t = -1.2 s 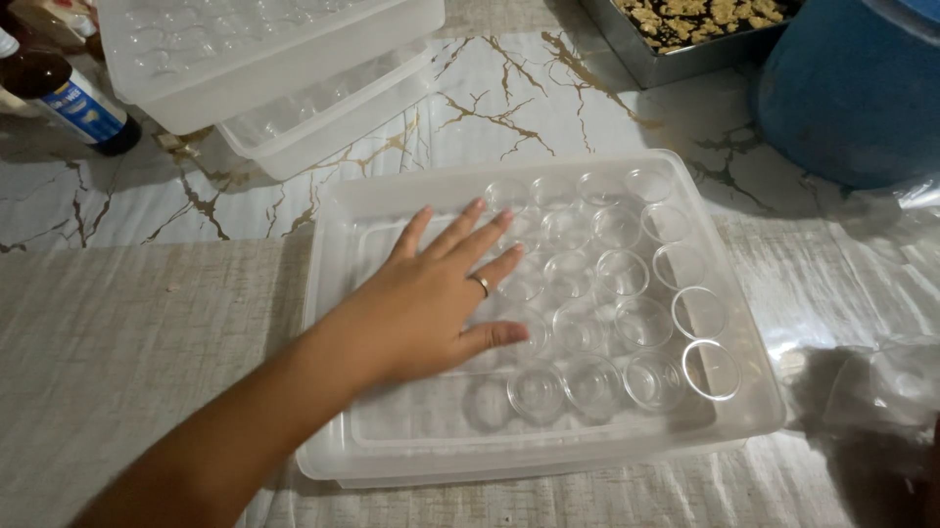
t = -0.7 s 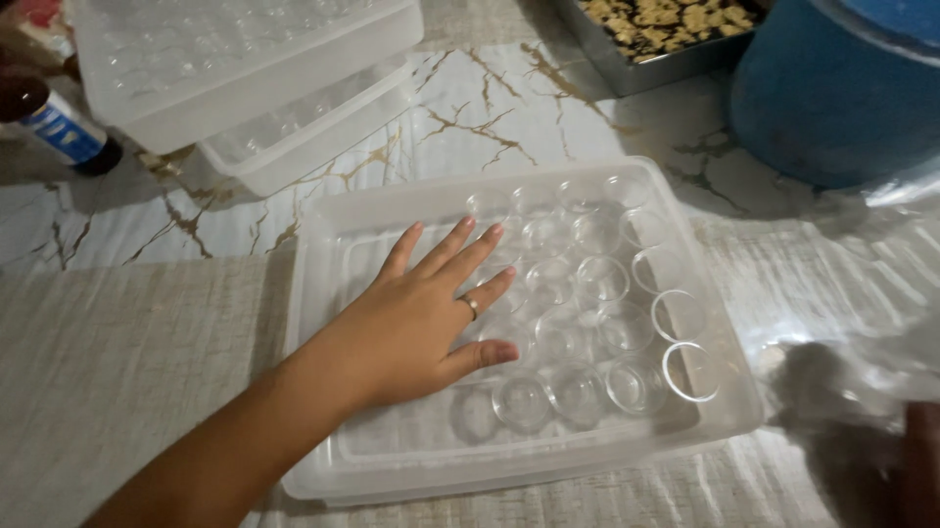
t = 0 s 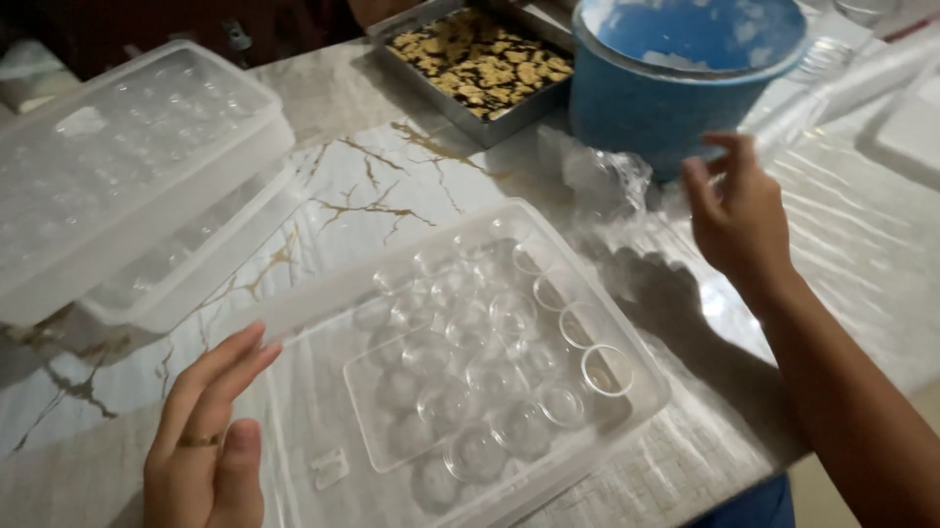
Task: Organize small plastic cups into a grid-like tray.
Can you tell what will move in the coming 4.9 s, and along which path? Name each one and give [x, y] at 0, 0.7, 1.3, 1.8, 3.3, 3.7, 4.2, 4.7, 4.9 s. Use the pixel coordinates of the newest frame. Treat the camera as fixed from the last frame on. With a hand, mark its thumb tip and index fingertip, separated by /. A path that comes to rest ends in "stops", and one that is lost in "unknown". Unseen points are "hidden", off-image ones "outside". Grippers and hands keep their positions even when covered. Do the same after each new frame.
stack of small clear plastic cups: hidden [673, 193] [384, 300] [344, 301] [329, 298] [331, 312] stops
left hand: [250, 414]/[268, 352] [156, 398]/[152, 371] [175, 430]/[168, 400] [155, 429]/[146, 398] [211, 446]/[214, 416] stops
right hand: [683, 175]/[704, 147] [664, 218]/[694, 172] [385, 338]/[351, 276] [357, 333]/[306, 303] [347, 321]/[296, 294] [353, 331]/[301, 308] [358, 323]/[305, 295] [354, 325]/[303, 300] [353, 325]/[305, 306]

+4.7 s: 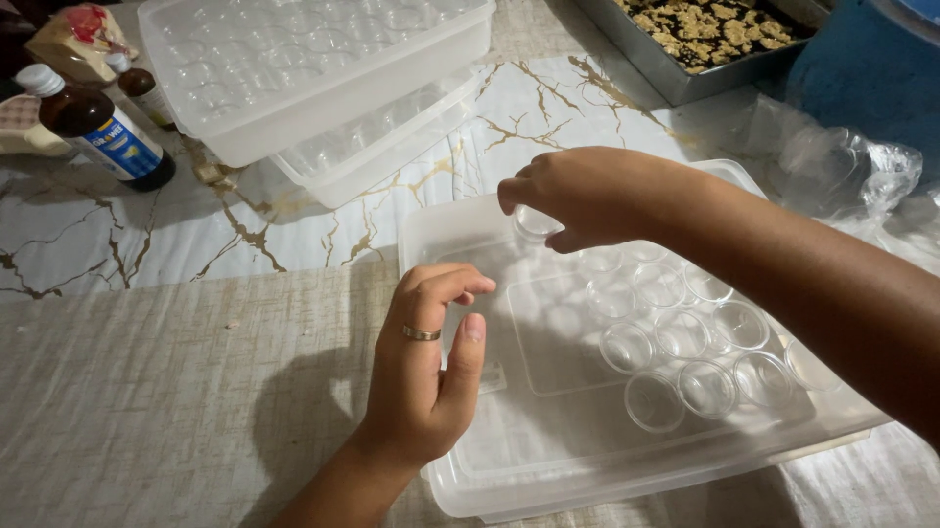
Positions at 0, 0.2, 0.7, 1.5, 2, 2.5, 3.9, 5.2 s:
stack of small clear plastic cups: [538, 221] [538, 222] [540, 218] [542, 212] [552, 198] [558, 266] [563, 302] [584, 357]
right hand: [556, 245]/[510, 208] [557, 245]/[512, 213] [564, 241]/[508, 210] [567, 232]/[512, 205] [569, 224]/[513, 193] [573, 296]/[513, 265] [583, 337]/[521, 301] [602, 400]/[540, 369]

